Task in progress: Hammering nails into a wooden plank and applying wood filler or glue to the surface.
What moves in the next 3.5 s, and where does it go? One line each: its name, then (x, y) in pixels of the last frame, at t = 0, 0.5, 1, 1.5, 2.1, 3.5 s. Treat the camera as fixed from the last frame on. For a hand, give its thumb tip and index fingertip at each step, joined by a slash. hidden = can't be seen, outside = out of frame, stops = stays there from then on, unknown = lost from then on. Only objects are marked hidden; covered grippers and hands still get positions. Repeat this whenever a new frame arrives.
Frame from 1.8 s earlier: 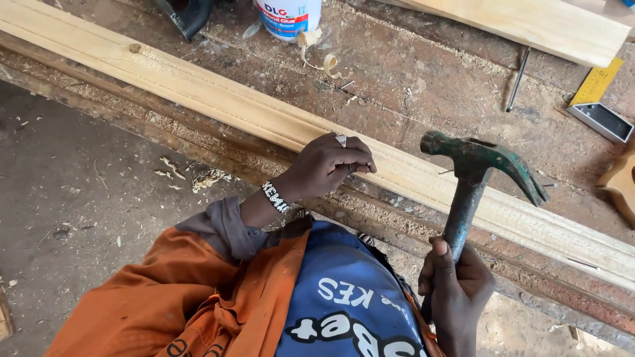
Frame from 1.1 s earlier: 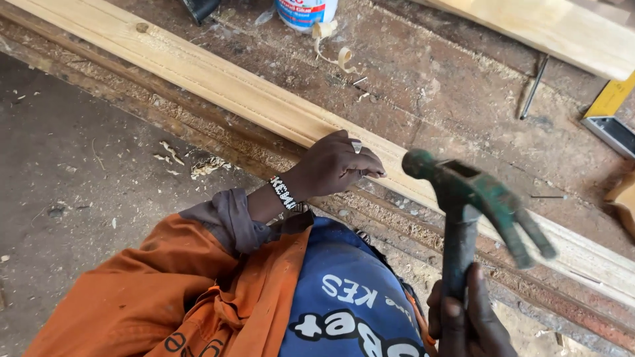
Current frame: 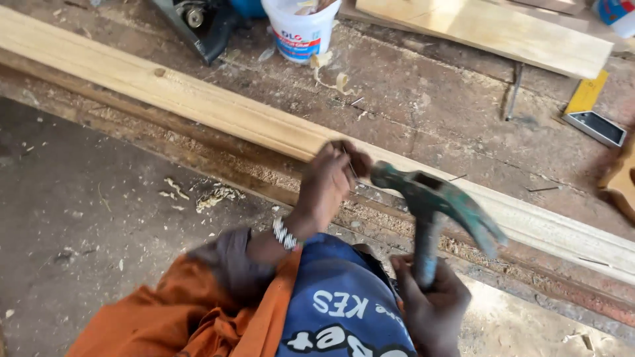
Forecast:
green claw hammer: (427, 228) (413, 241) (445, 288) (392, 219) (353, 139) (364, 162)
long moulded wooden plank: (303, 139) (303, 139) (303, 139) (303, 139) (303, 139) (285, 133)
single nail: hidden (392, 267) (367, 240) (295, 100) (302, 109) (301, 120)
left hand: (351, 159)/(351, 155) (397, 271)/(402, 264) (370, 252)/(375, 247) (294, 107)/(303, 110) (291, 113)/(304, 108) (241, 149)/(244, 90)
right hand: (395, 260)/(403, 261) (391, 285)/(397, 304) (420, 331)/(411, 340) (357, 258)/(347, 266) (330, 193)/(363, 167) (352, 211)/(377, 192)

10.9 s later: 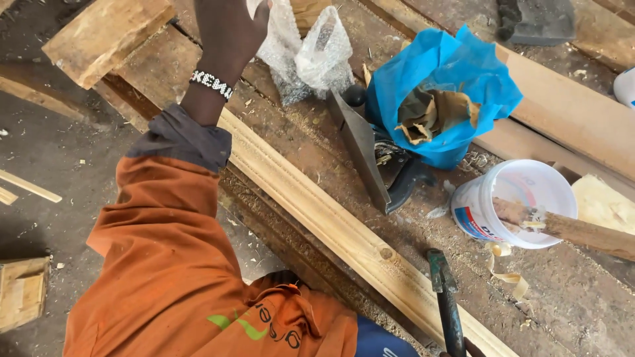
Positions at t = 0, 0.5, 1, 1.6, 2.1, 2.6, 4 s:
green claw hammer: hidden hidden (420, 288) (409, 280) (414, 270) (401, 226) (414, 228)
bubble wrap bag: (282, 50) (282, 50) (282, 50) (282, 50) (282, 50) (282, 50) (276, 79)

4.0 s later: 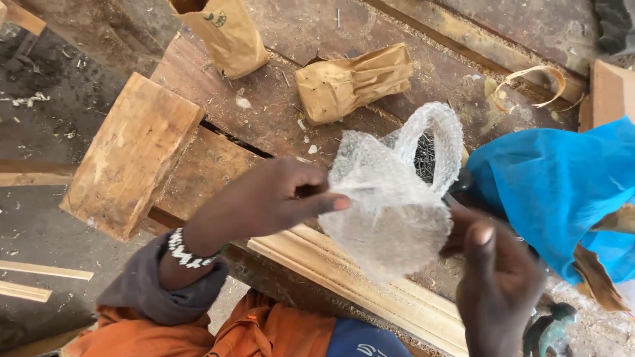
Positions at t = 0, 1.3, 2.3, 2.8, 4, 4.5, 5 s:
blue bag: (561, 193) (561, 193) (569, 203) (553, 160) (556, 210) (551, 212) (572, 233)
bubble wrap bag: (382, 208) (444, 216) stops
left hand: (345, 196)/(308, 214) (520, 185)/(504, 157) (535, 163)/(531, 141) outside/(593, 128) (574, 154)/(558, 164) (584, 163)/(557, 165) (596, 212)/(587, 204)
right hand: (472, 221)/(457, 216) (609, 256)/outside (605, 187)/(571, 179) (556, 170)/(558, 167) (582, 207)/(571, 203) (561, 198)/(559, 196) (565, 207)/(569, 211)

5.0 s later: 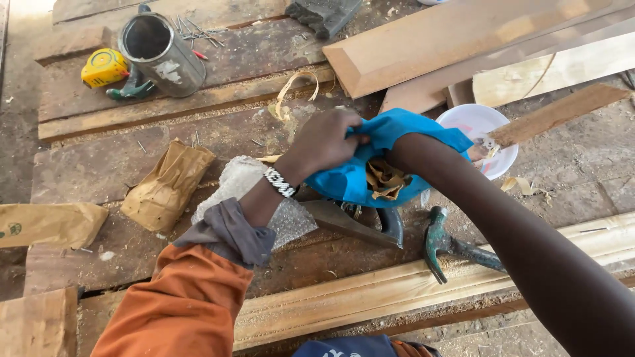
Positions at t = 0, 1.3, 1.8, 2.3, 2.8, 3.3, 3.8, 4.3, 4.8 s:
green claw hammer: (461, 250) (461, 250) (461, 250) (461, 250) (461, 250) (461, 250) (504, 257) outside outside
blue bag: (382, 159) (348, 148) stops
bunch of nails: hidden (556, 198) (542, 126) (516, 128) stops
single nail: hidden hidden hidden hidden (587, 337) (498, 329) (501, 304) (504, 283) (551, 283)
left hand: (362, 141)/(359, 138) (314, 161)/(305, 128) (312, 297)/(312, 290) (509, 311)/(503, 302) (566, 340)/(550, 320) (512, 331)/(510, 315) (432, 297)/(431, 289) (506, 291)/(515, 280) (552, 289)/(560, 286)
right hand: (369, 145)/(375, 145) (578, 193)/(572, 198) (555, 117)/(553, 124) (534, 141)/(535, 119) (605, 165)/(608, 176) (567, 321)/(568, 285) (554, 333)/(567, 332) outside outside

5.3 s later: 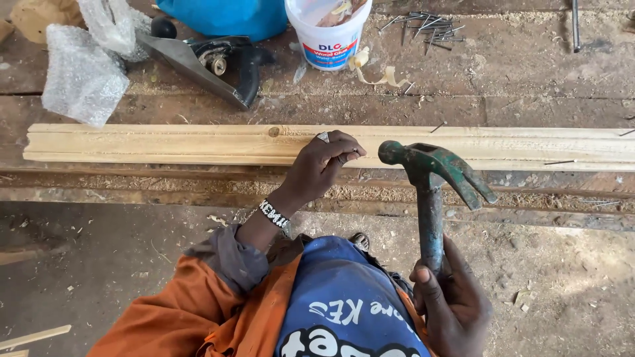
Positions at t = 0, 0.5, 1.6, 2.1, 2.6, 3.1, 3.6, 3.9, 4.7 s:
green claw hammer: (430, 203) (421, 190) (423, 203) (476, 214) (508, 256) (495, 218) (426, 181) (397, 158) (390, 135)
long moulded wooden plank: (372, 147) (372, 147) (380, 147) (440, 144) (459, 151) stops
single nail: (357, 154) (360, 158) hidden hidden (466, 165) (466, 165) (466, 165) (466, 165) hidden
single nail: hidden hidden hidden hidden hidden (338, 117) (336, 121) (342, 123) (342, 132)
left hand: (349, 156)/(364, 156) (352, 160)/(364, 156) (324, 175)/(317, 121) (430, 157)/(424, 130) (421, 43)/(412, 41) (342, 124)/(344, 121) (337, 126)/(345, 131) (334, 130)/(344, 125) (295, 114)/(294, 88)
right hand: (422, 271)/(446, 236) (416, 266)/(439, 231) (420, 274)/(440, 244) (465, 287)/(490, 255) (493, 321)/(522, 299) (473, 290)/(504, 261) (422, 258)/(444, 220) (407, 230)/(421, 191) (427, 199)/(427, 157)

